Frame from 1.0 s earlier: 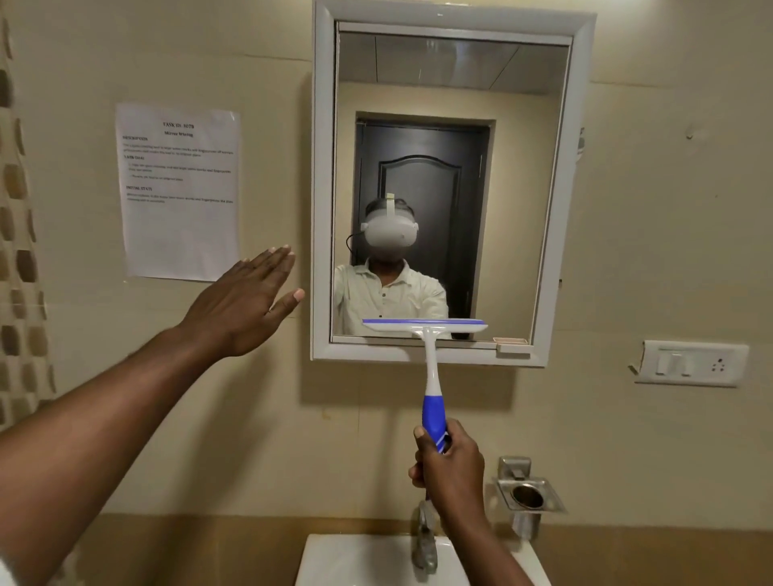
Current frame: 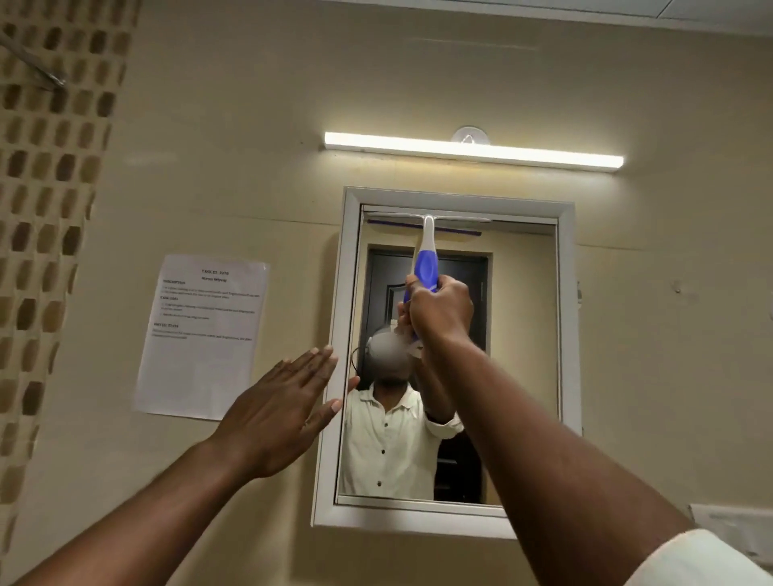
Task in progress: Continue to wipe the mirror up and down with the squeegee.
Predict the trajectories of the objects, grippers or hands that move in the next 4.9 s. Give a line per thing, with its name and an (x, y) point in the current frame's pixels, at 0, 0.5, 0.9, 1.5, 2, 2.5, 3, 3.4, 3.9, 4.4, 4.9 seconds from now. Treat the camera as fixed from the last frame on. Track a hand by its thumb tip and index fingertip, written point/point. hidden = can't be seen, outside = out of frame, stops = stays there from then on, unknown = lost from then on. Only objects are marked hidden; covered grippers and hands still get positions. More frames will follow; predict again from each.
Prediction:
white squeegee with blue handle: (428, 253) (423, 252) (424, 271) (423, 354) (418, 452) (411, 538) outside outside outside outside (407, 580)
left hand: (340, 398)/(334, 341) (317, 412)/(312, 356) (315, 416)/(310, 360) (320, 428)/(317, 376) (326, 441)/(322, 389) (325, 453)/(320, 401) (324, 472)/(319, 420) (320, 479)/(316, 429) (320, 485)/(316, 432) (311, 479)/(308, 423) (311, 494)/(310, 439)
right hand: (410, 274)/(419, 279) (405, 275)/(419, 280) (403, 298)/(419, 298) (406, 386)/(420, 380) (399, 486)/(413, 481) (391, 579)/outside outside outside outside outside outside

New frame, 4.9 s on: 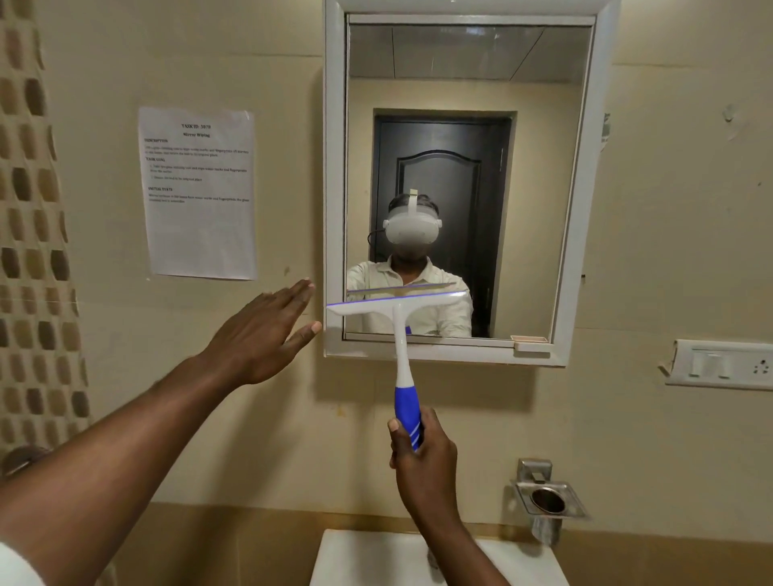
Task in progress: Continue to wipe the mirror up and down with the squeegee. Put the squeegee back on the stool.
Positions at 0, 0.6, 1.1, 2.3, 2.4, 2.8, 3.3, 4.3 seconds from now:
white squeegee with blue handle: (406, 388) (381, 350) (336, 319) (240, 320) (223, 323) (179, 358) (144, 420) outside
left hand: (316, 324)/(314, 282) (266, 344)/(278, 335) (315, 333)/(310, 361) (253, 341)/(254, 354) (234, 344)/(238, 357) (191, 376)/(187, 394) (152, 437)/(148, 456) outside
right hand: (389, 419)/(395, 424) (368, 380)/(375, 391) (327, 349)/(332, 362) (247, 357)/(232, 351) (228, 359)/(216, 357) (188, 390)/(188, 385) (158, 448)/(159, 454) outside

